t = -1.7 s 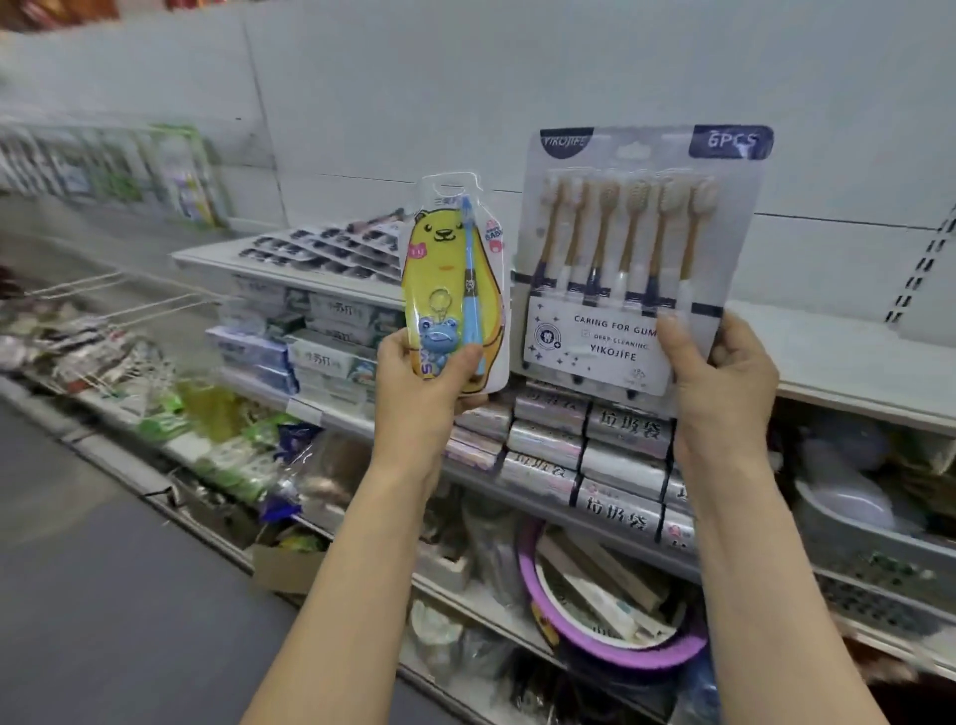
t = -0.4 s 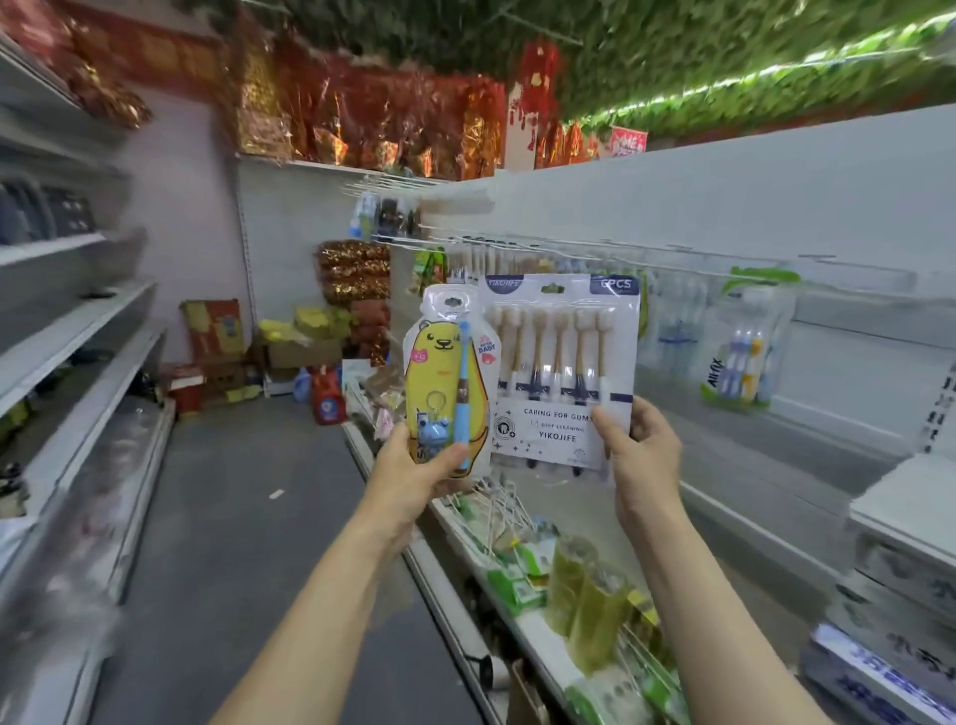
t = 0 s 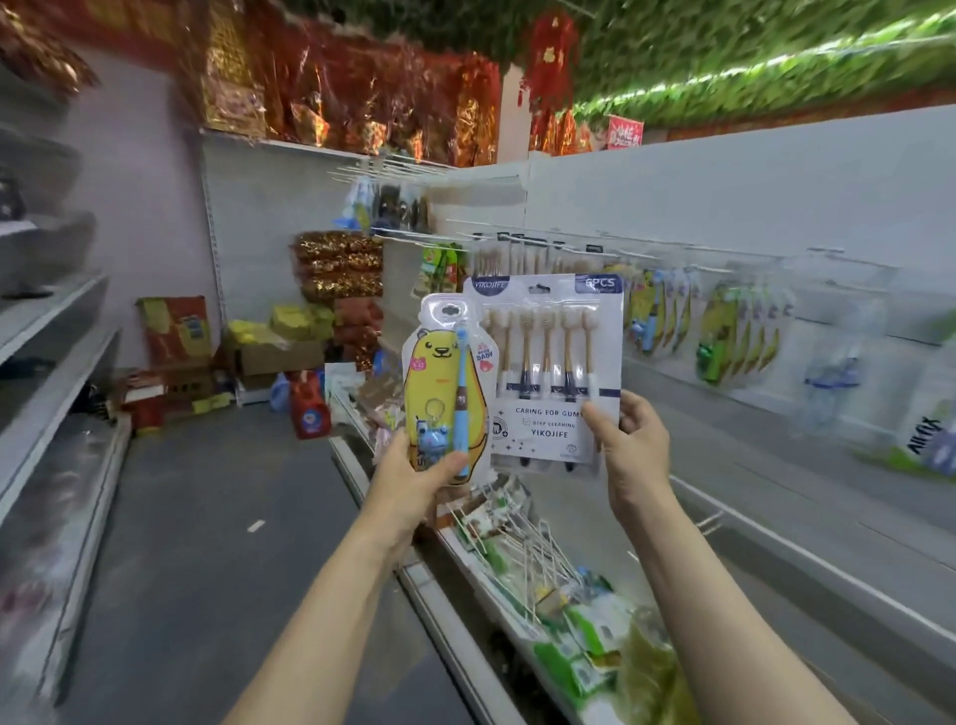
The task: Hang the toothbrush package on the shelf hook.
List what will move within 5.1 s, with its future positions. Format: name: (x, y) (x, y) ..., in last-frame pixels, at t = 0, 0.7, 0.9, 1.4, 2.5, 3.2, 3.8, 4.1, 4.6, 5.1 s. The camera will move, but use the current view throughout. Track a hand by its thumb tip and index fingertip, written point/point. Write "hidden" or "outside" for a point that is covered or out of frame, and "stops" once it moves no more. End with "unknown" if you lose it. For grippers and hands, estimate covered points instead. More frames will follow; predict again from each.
yellow bear pack with blue toothbrush: (447, 395) (375, 303) (379, 286) (400, 274) (452, 300) (553, 329) (571, 298) (578, 304) (604, 301) (626, 302)
six-piece toothbrush pack: (544, 372) (453, 307) (449, 295) (472, 279) (481, 276) stops
left hand: (466, 457)/(447, 430) (378, 337)/(375, 327) (380, 315)/(379, 306) (398, 300)/(399, 292) (444, 329)/(450, 321) (540, 351)/(550, 363) (560, 315)/(565, 325) (565, 324)/(571, 331) (593, 324)/(597, 327) (616, 325)/(618, 330)
right hand: (584, 407)/(599, 394) (451, 319)/(466, 315) (445, 306)/(458, 303) (460, 292)/(472, 291) (460, 271)/(463, 280) (579, 301)/(588, 303) (602, 271)/(613, 280) (606, 279)/(613, 285) (630, 280)/(636, 287) (650, 284)/(655, 292)

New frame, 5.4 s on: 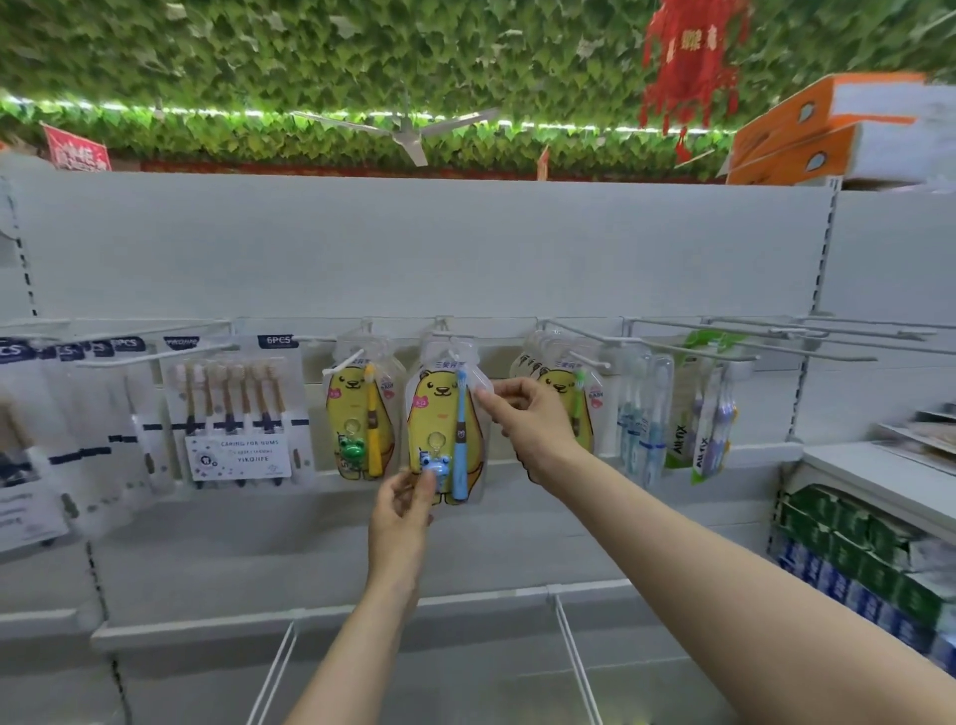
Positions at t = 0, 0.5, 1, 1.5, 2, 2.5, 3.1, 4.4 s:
left hand: (433, 472)/(420, 471) (707, 552)/(657, 483) outside outside outside outside outside outside
right hand: (477, 389)/(486, 392) (813, 509)/(791, 449) outside outside outside outside outside outside

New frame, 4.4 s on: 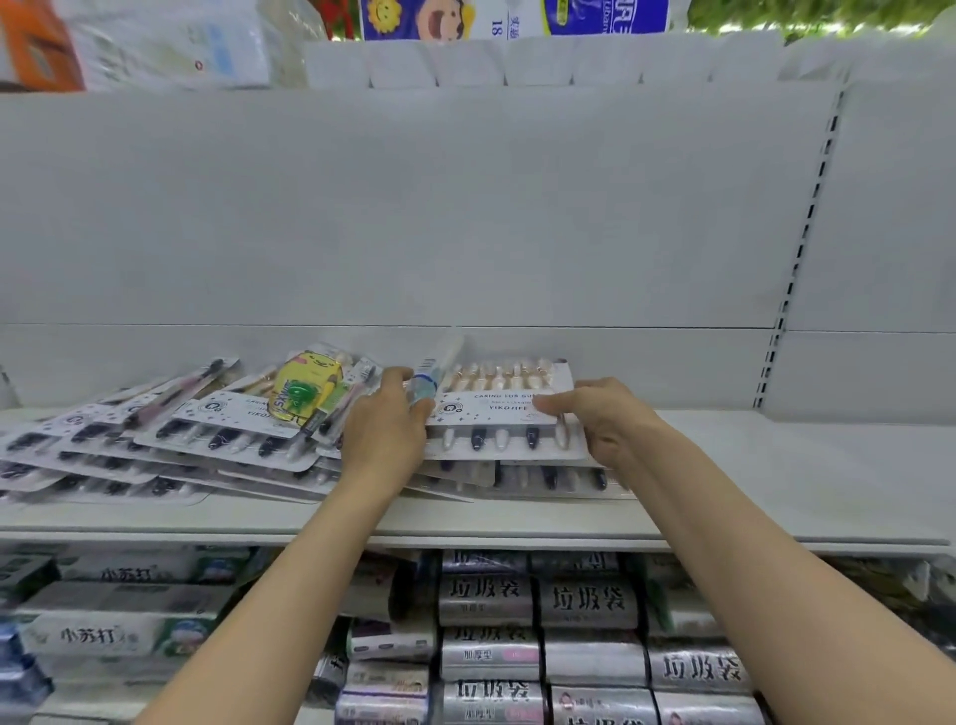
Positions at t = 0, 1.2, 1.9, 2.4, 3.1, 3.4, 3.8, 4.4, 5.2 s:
slim clear pack with light blue toothbrush: (433, 371) outside outside outside outside outside outside outside outside
six-piece toothbrush pack: (500, 408) outside outside outside outside outside outside outside outside
left hand: (423, 394)/(408, 372) outside outside outside outside outside outside outside outside
right hand: (529, 411)/(542, 412) (11, 571)/(72, 508) outside outside outside outside outside outside outside

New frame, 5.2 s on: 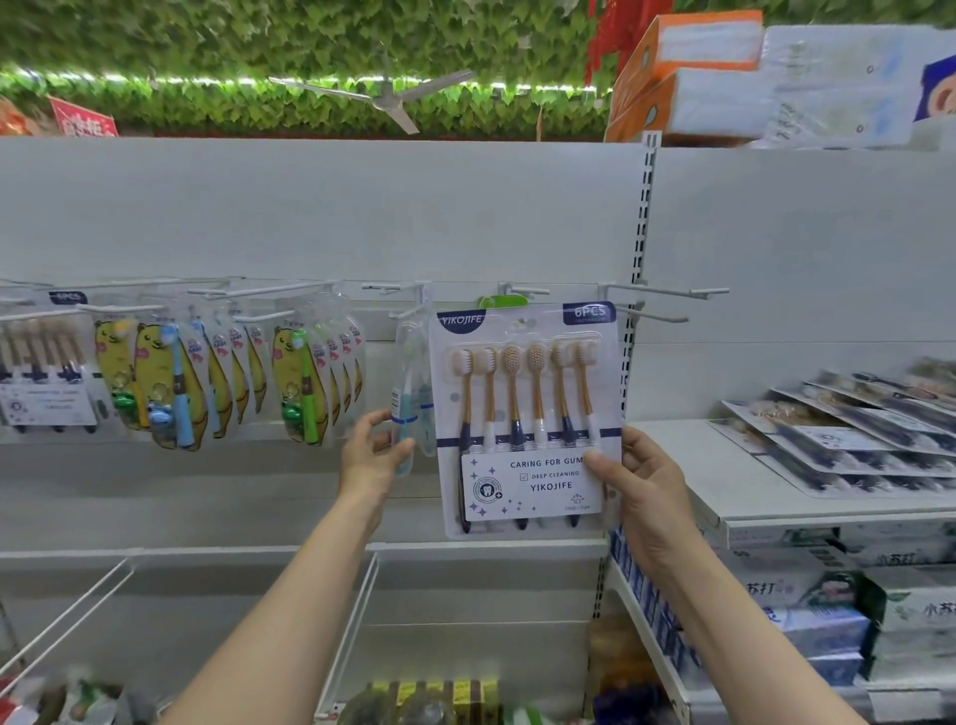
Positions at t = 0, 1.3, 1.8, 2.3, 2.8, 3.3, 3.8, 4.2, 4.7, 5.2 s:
six-piece toothbrush pack: (527, 420) outside outside outside outside outside outside outside outside outside
left hand: (413, 441)/(395, 414) outside outside outside outside outside outside outside outside outside
right hand: (587, 459)/(592, 429) outside outside outside outside outside outside outside outside outside

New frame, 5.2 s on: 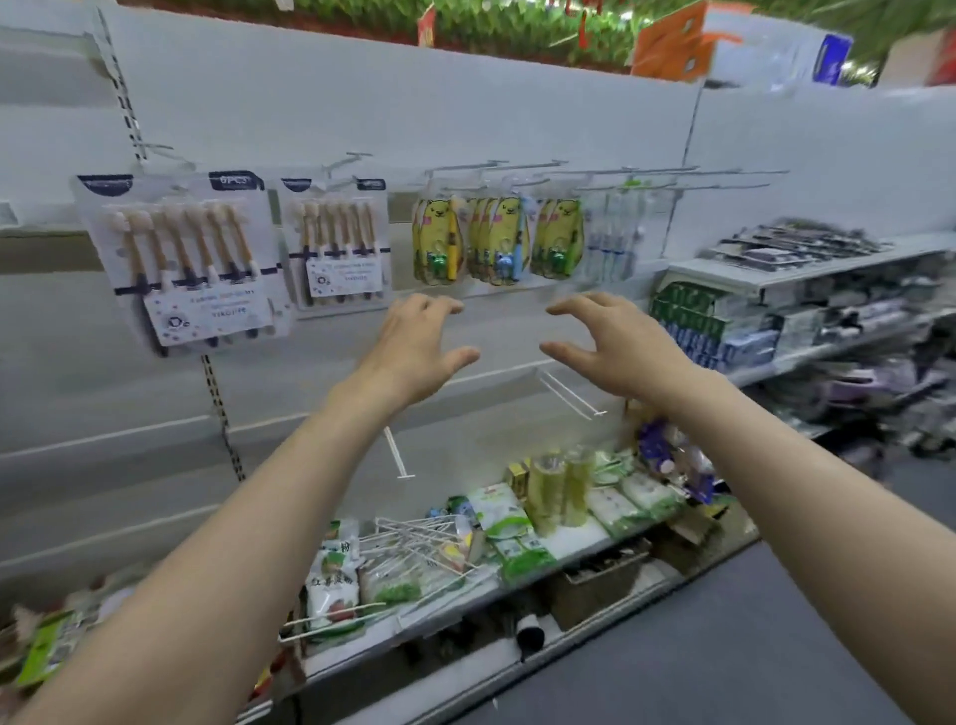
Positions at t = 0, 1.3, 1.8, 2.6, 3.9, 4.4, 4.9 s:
yellow bear pack with yellow toothbrush: hidden hidden hidden hidden (832, 223) (842, 219) (859, 207)
slim pack with pink and black toothbrush: hidden hidden hidden hidden (856, 221) (865, 202) (899, 195)
left hand: (476, 349)/(457, 303) (889, 269)/(876, 248) (931, 257)/(915, 242) (873, 221)/(853, 214) (838, 217)/(826, 210) (845, 221)/(840, 216) (864, 221)/(852, 212)
right hand: (542, 342)/(551, 307) (916, 278)/(923, 254) outside/(955, 243) (907, 225)/(902, 219) (831, 227)/(831, 232) (843, 213)/(835, 209) (873, 206)/(864, 201)

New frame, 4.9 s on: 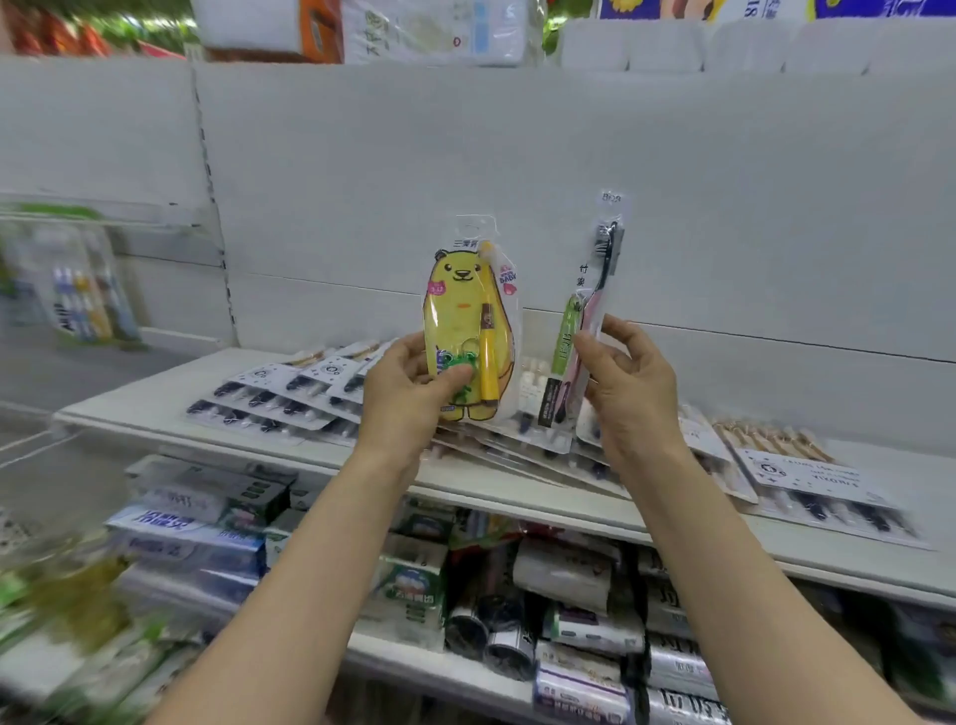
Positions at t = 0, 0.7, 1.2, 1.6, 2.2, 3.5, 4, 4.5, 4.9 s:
yellow bear pack with yellow toothbrush: (469, 324) outside outside outside outside outside outside outside outside
slim pack with pink and black toothbrush: (584, 314) (53, 291) (58, 292) (98, 284) (135, 284) (86, 286) (86, 286) hidden hidden
left hand: (471, 370)/(442, 335) outside outside outside outside outside outside outside outside
right hand: (575, 337)/(589, 320) (35, 326)/(61, 308) (40, 307)/(73, 297) (93, 290)/(103, 291) (128, 305)/(143, 297) outside outside outside outside

